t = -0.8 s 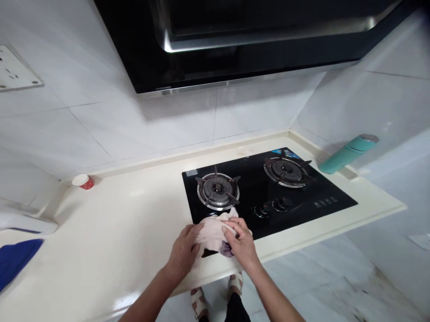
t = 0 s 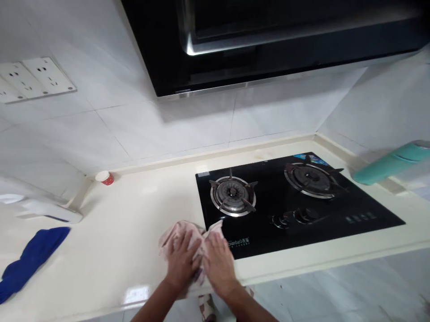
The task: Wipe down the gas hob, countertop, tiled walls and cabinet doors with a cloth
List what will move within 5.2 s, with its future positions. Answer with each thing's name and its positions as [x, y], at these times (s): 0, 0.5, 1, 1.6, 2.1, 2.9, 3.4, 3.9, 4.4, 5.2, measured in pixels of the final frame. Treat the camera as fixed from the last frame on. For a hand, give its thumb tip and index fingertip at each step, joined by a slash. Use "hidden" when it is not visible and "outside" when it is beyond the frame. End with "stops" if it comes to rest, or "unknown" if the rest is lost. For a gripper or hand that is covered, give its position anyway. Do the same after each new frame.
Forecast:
pink cloth: [193, 246] [204, 269] [198, 269] [160, 255] [192, 212] [197, 260] [193, 282] [192, 282] [156, 319] [150, 287]
left hand: [199, 255]/[201, 241] [212, 300]/[214, 275] [199, 300]/[203, 281] [175, 265]/[165, 249] [200, 218]/[200, 205] [211, 285]/[210, 262] [184, 285]/[172, 261] [179, 264]/[176, 267] [111, 308]/[113, 308] [123, 309]/[142, 301]
right hand: [196, 253]/[196, 236] [227, 286]/[218, 276] [219, 282]/[212, 272] [206, 251]/[205, 236] [205, 251]/[205, 234] [212, 250]/[210, 240] [217, 289]/[213, 276] [204, 283]/[206, 281] [203, 313]/[209, 313] [156, 287]/[154, 293]

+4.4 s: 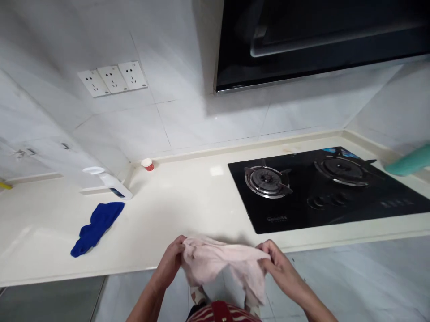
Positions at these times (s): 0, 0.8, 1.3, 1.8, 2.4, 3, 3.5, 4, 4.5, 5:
pink cloth: [223, 259] [210, 241] [234, 259] [266, 280] [213, 219] [217, 221] [215, 222] [179, 233] [225, 232] [218, 208]
left hand: [187, 249]/[186, 250] [198, 248]/[207, 248] [199, 259]/[195, 265] [167, 260]/[145, 237] [169, 184]/[168, 184] [181, 242]/[184, 236] [204, 232]/[206, 219] [172, 250]/[173, 233] [219, 245]/[222, 227] [174, 233]/[175, 218]
right hand: [261, 258]/[266, 260] [214, 242]/[208, 249] [260, 264]/[249, 256] [342, 269]/[344, 269] [239, 168]/[240, 165] [262, 227]/[258, 224] [225, 219]/[229, 208] [183, 231]/[188, 217] [229, 229]/[239, 221] [212, 192]/[220, 183]

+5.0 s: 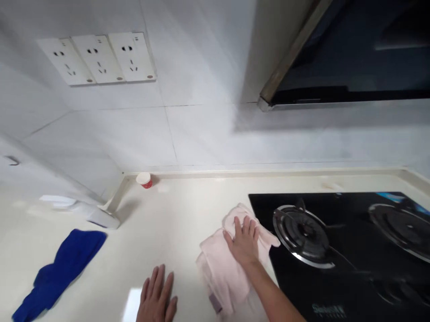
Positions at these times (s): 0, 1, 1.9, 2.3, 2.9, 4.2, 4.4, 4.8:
pink cloth: [232, 258] [225, 280] [186, 307] [176, 302] [128, 315] [218, 270] outside outside
left hand: [169, 297]/[173, 275] [175, 309]/[167, 278] [178, 309]/[174, 280] [198, 302]/[192, 271] outside/[148, 317] [215, 291]/[215, 266] outside/[235, 308] outside/[279, 309]
right hand: [226, 232]/[236, 218] [213, 281]/[208, 258] [192, 295]/[186, 275] [225, 300]/[226, 276] [221, 295]/[221, 274] [224, 273]/[226, 254] outside/[251, 313] outside

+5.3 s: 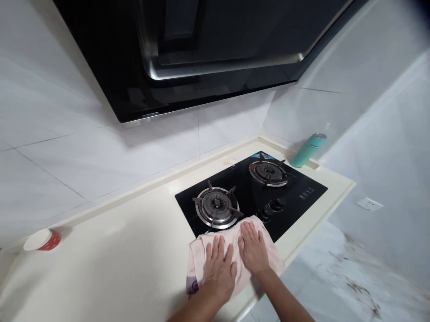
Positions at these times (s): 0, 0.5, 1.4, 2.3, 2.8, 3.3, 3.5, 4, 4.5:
pink cloth: [234, 255] [239, 245] [171, 226] [183, 302] [177, 274] [149, 248] [119, 275] [171, 262] outside
left hand: [235, 264]/[232, 244] [240, 261]/[236, 242] [174, 233]/[167, 221] unknown
right hand: [242, 238]/[242, 226] [242, 233]/[241, 221] [171, 210]/[173, 199] [194, 302]/[193, 277] [173, 260]/[184, 240] [131, 234]/[133, 220] [89, 296]/[87, 275] [166, 248]/[165, 235] outside/[195, 304]

